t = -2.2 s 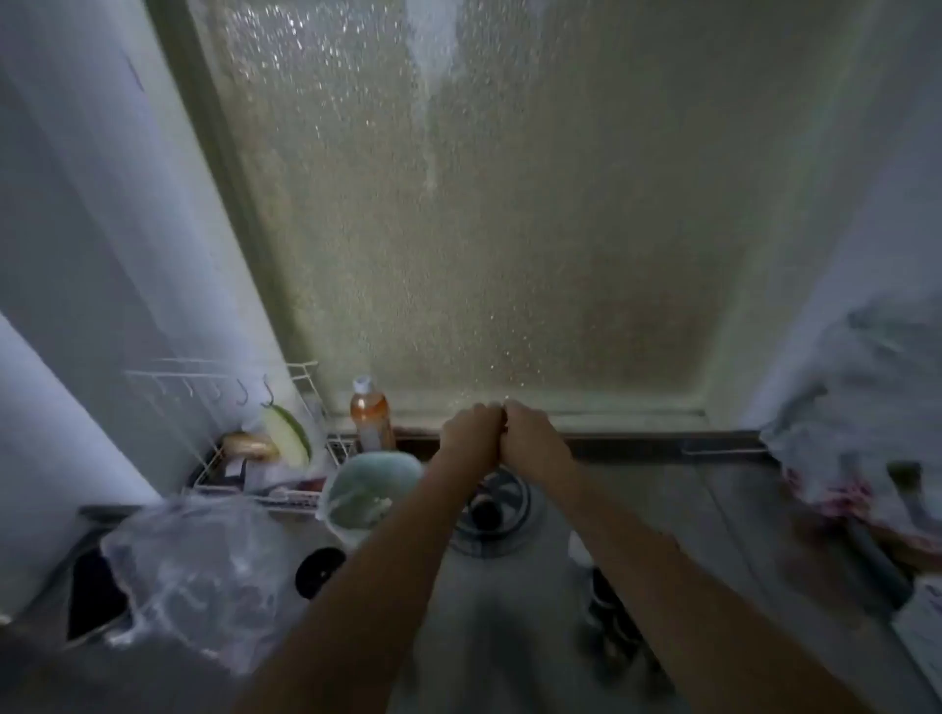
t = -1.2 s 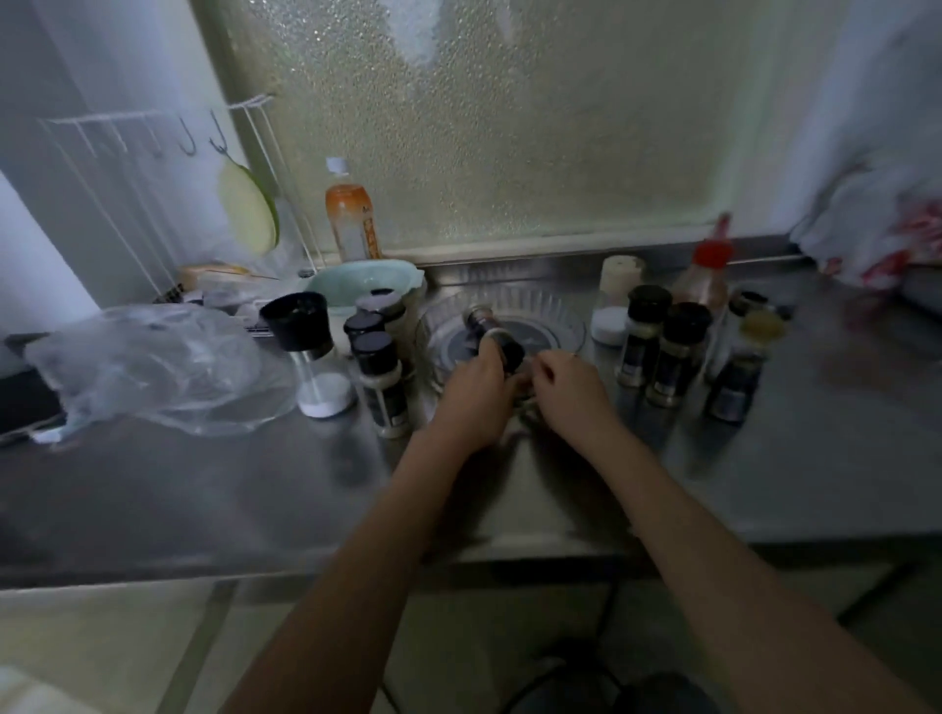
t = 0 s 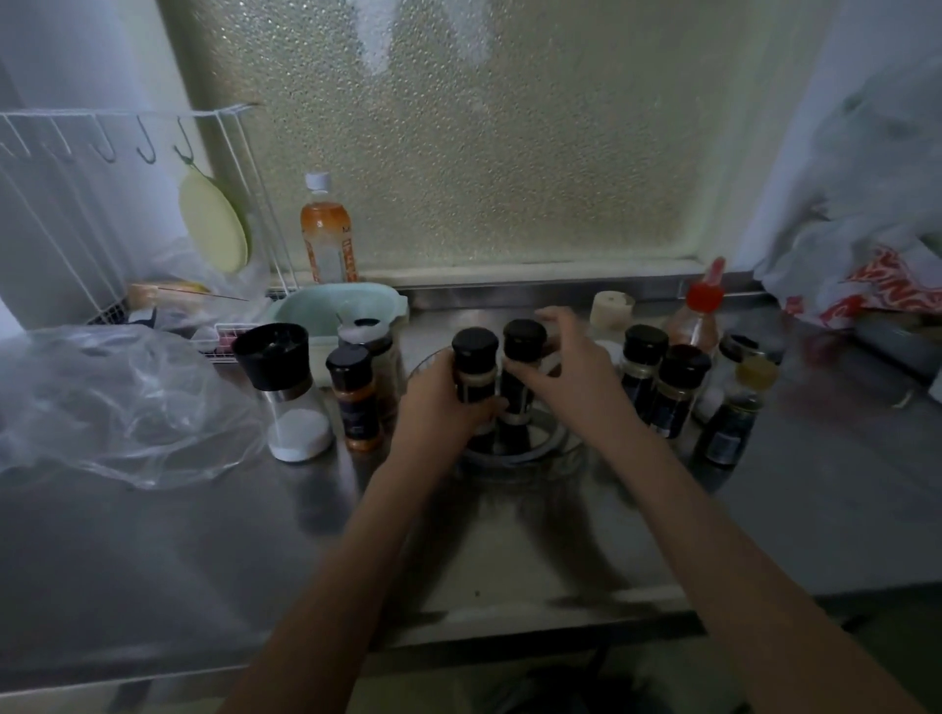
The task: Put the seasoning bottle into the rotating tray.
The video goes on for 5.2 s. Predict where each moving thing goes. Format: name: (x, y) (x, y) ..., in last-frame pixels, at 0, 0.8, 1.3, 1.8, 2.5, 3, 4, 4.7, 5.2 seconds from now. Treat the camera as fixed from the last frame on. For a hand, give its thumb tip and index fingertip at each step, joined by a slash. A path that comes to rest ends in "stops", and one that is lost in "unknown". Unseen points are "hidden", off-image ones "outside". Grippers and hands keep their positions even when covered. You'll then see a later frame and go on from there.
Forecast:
black-capped red spice jar: (355, 397) (366, 377) (433, 375) (478, 315) stops
black-capped brown spice jar: (674, 392) (673, 389) (559, 376) (551, 373) stops
black-capped spice jar: (639, 367) (639, 367) (639, 367) (639, 367) (639, 367) (639, 367) (639, 367) (595, 373) (532, 401)
salt grinder with wide black top: (286, 392) (286, 392) (286, 392) (286, 392) (297, 356) (421, 355) (445, 377) stops
dark bottle with yellow cap: (736, 412) (736, 412) (736, 412) (736, 412) (624, 382) (545, 407) (489, 417) stops
steel-lidded jar of brown seasoning: (374, 358) (374, 358) (374, 358) (374, 358) (374, 358) (374, 358) (375, 359) (348, 343) (347, 353)
left hand: (501, 394)/(477, 366) (387, 373)/(337, 332) (450, 375)/(420, 326) (342, 355)/(276, 324) (352, 338)/(268, 316) (459, 350)/(415, 327) (401, 353)/(378, 329) (383, 345)/(342, 335) (389, 356)/(320, 341)
right hand: (505, 359)/(531, 313) (655, 371)/(707, 320) (538, 363)/(553, 330) (725, 383)/(786, 365) (586, 382)/(612, 356) (520, 425)/(542, 406) (638, 375)/(677, 344) (565, 382)/(586, 360) (529, 415)/(539, 405)

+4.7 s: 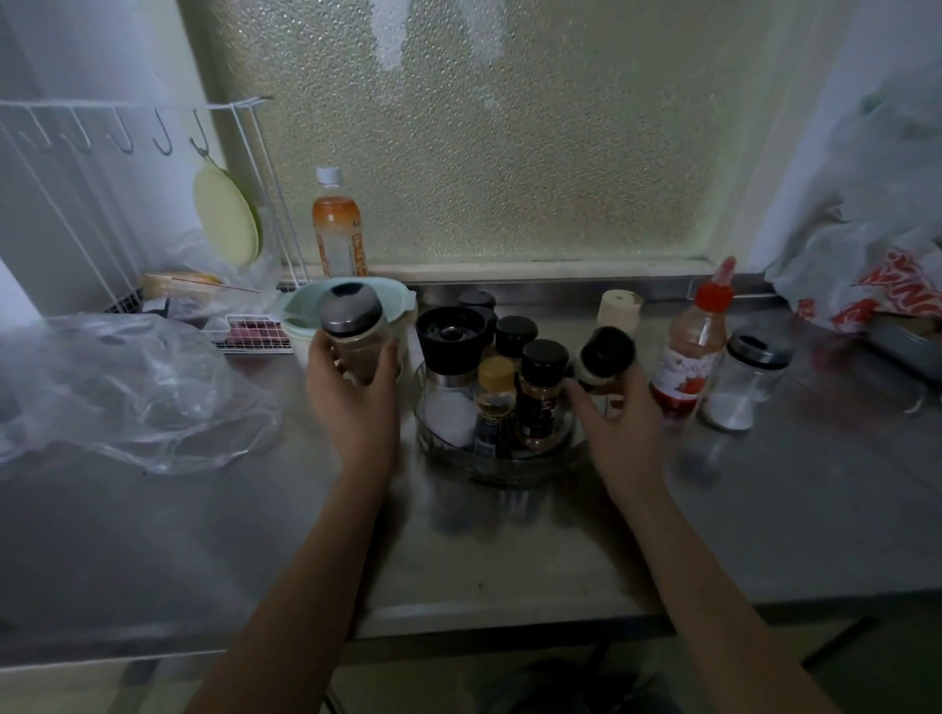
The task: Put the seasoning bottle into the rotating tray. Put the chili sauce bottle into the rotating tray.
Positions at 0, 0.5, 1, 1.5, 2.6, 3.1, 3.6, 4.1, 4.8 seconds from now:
clear round rotating tray: (503, 427) (508, 429) (526, 421) (525, 421) (521, 424) (515, 423) (510, 417) (512, 422) (518, 423)
black-capped spice jar: (601, 371) (537, 395) (466, 307) stops
steel-lidded jar of brown seasoning: (356, 336) (353, 349) (436, 379) (553, 365) (512, 391) (500, 382) (450, 325) stops
chili sauce bottle with red nozzle: (692, 352) (692, 352) (692, 352) (692, 352) (584, 360) (567, 373) (545, 376) (496, 374) (451, 364)
steel-lidded glass salt jar: (743, 380) (743, 380) (743, 380) (743, 380) (743, 380) (743, 380) (670, 346) (583, 370) (510, 409)
left hand: (391, 339)/(350, 328) (397, 349)/(330, 332) (469, 389)/(420, 357) (582, 387)/(520, 340) (527, 399)/(493, 366) (525, 426)/(509, 364) (556, 421)/(528, 420) (535, 391)/(472, 358) (472, 372)/(428, 336)
right hand: (570, 379)/(592, 358) (534, 411)/(544, 401) (503, 439)/(502, 412) (492, 476)/(489, 441) (585, 301)/(605, 281) (700, 349)/(729, 312) (656, 320)/(700, 268) (561, 353)/(593, 288) (476, 412)/(485, 331)

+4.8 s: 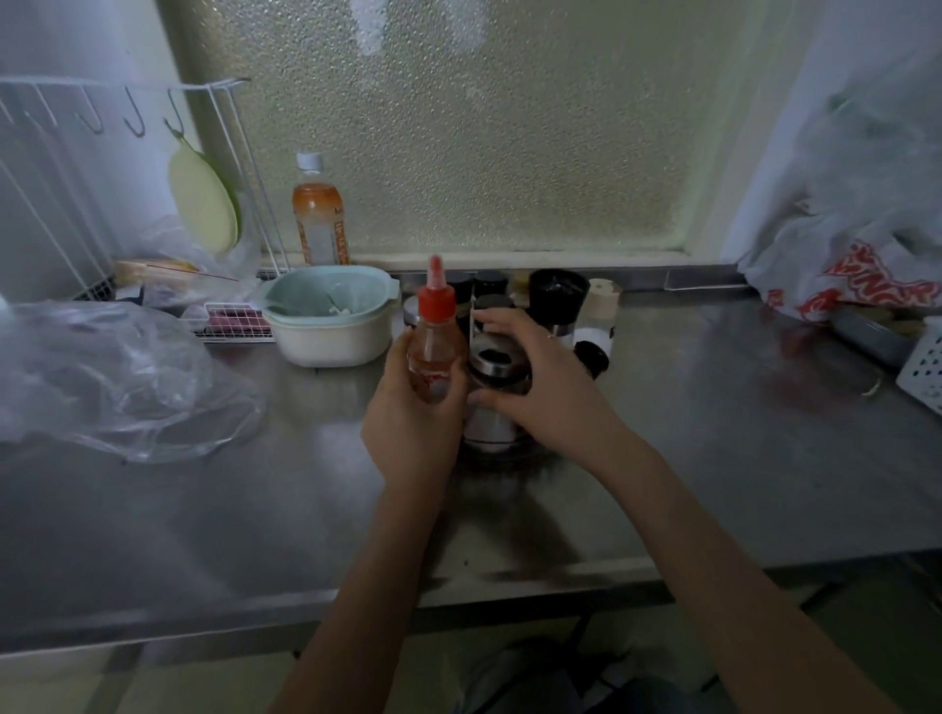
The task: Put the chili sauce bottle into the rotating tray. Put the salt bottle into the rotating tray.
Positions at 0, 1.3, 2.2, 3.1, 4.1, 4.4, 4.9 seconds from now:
chili sauce bottle with red nozzle: (436, 350) (430, 342) (415, 340) (383, 348) (360, 356) (357, 372) (368, 372)
salt bottle with beige cap: (596, 315) (598, 316) (583, 373) (566, 373) (429, 239) (404, 344) (432, 286)
left hand: (457, 358)/(413, 323) (443, 352)/(413, 350) (436, 340)/(413, 342) (359, 300)/(411, 323) (331, 307)/(378, 321) (330, 339)/(355, 347) (353, 326)/(368, 349)
right hand: (461, 396)/(470, 317) (575, 332)/(607, 296) (559, 382)/(592, 334) (559, 387)/(594, 340) (431, 245)/(489, 199) (399, 346)/(446, 299) (658, 372)/(627, 360)

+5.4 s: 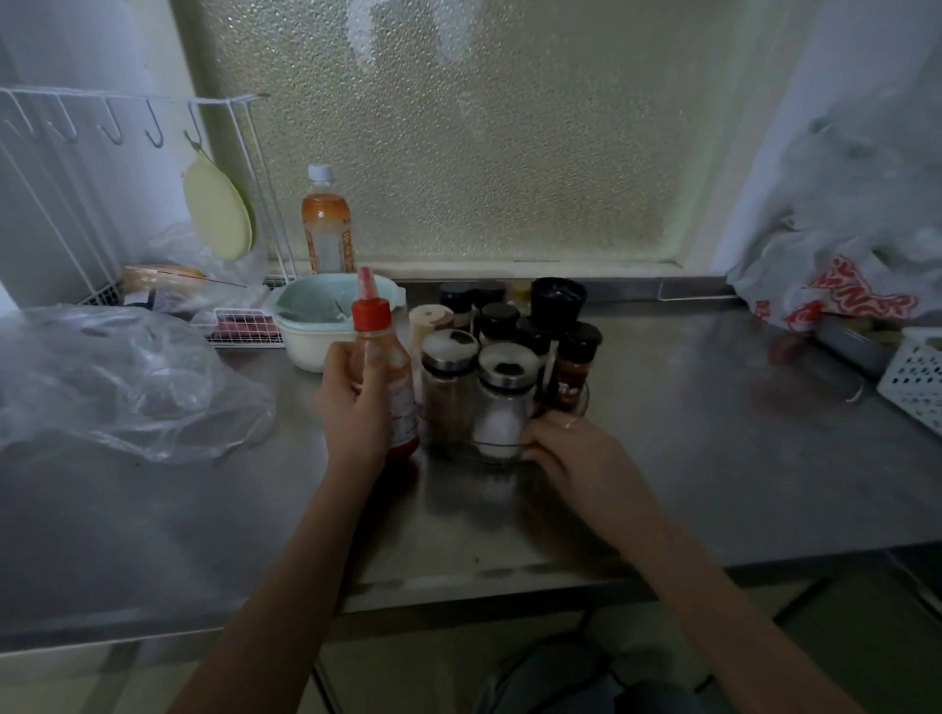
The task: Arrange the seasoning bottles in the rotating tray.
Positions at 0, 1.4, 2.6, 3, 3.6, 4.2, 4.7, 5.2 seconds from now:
black-capped spice jar: (456, 303) (456, 303) (456, 303) (456, 303) (456, 303) (456, 303) (456, 303) (563, 378)
salt grinder with wide black top: (556, 306) (565, 360) (490, 383) (476, 379) (457, 293) stops
dark bottle with yellow cap: (518, 296) (518, 296) (518, 296) (518, 296) (518, 296) (518, 296) (518, 296) (461, 390)
chili sauce bottle with red nozzle: (383, 378) (402, 391) (397, 392) (398, 378) (396, 352) (444, 357) (443, 352) (434, 346)
left hand: (375, 340)/(378, 362) (400, 364)/(393, 386) (395, 359)/(390, 381) (409, 369)/(393, 368) (393, 329)/(375, 329) (453, 343)/(434, 337) (468, 371)/(403, 317) (492, 375)/(459, 364)
right hand: (528, 449)/(526, 447) (546, 358)/(584, 334) (468, 381)/(515, 347) (473, 401)/(496, 366) (473, 458)/(469, 425) (462, 457)/(450, 438) (597, 386)/(629, 348) (527, 416)/(571, 366)

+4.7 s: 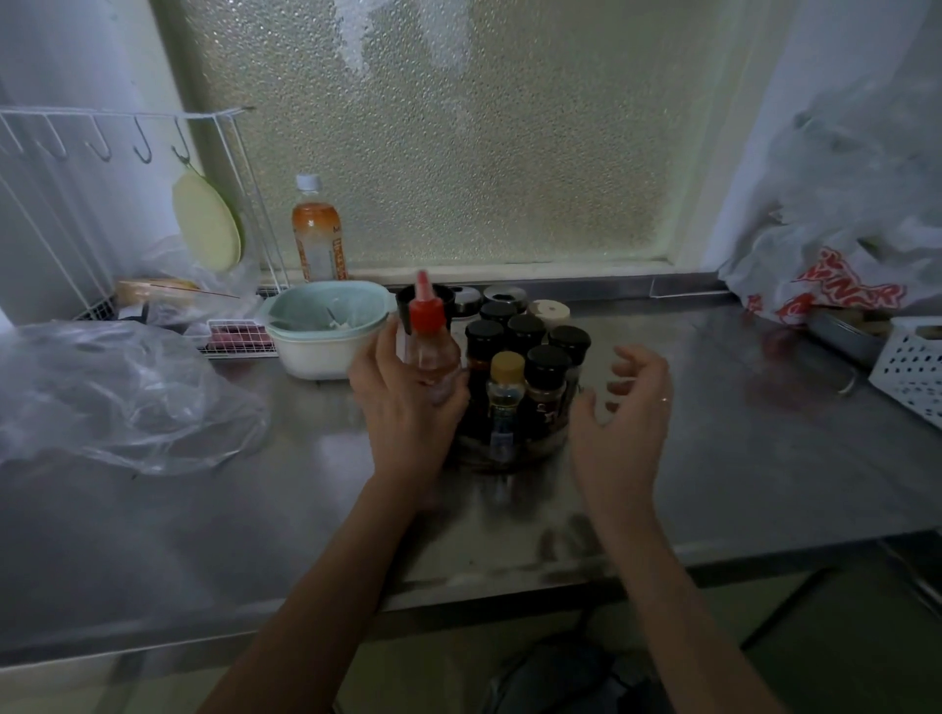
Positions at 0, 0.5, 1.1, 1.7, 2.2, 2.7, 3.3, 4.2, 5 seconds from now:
clear round rotating tray: (500, 421) (500, 421) (500, 421) (500, 421) (500, 421) (498, 411) (483, 373) (465, 322) (465, 317)
black-capped spice jar: (568, 355) (551, 378) (536, 375) (495, 291) stops
dark bottle with yellow cap: (503, 400) (452, 391) (479, 414) (492, 389) (510, 377) (471, 301) stops
left hand: (458, 374)/(391, 323) (480, 378)/(448, 367) (511, 411)/(495, 392) (517, 412)/(474, 369) (495, 420)/(484, 411) (521, 457)/(481, 446) (494, 410)/(469, 406) (476, 351)/(450, 343) (452, 329)/(437, 321)
right hand: (585, 385)/(615, 347) (518, 417)/(560, 366) (521, 405)/(554, 359) (496, 430)/(506, 397) (503, 398)/(532, 389) (526, 434)/(536, 447) (497, 390)/(516, 400) (473, 343)/(487, 350) (469, 341)/(481, 348)

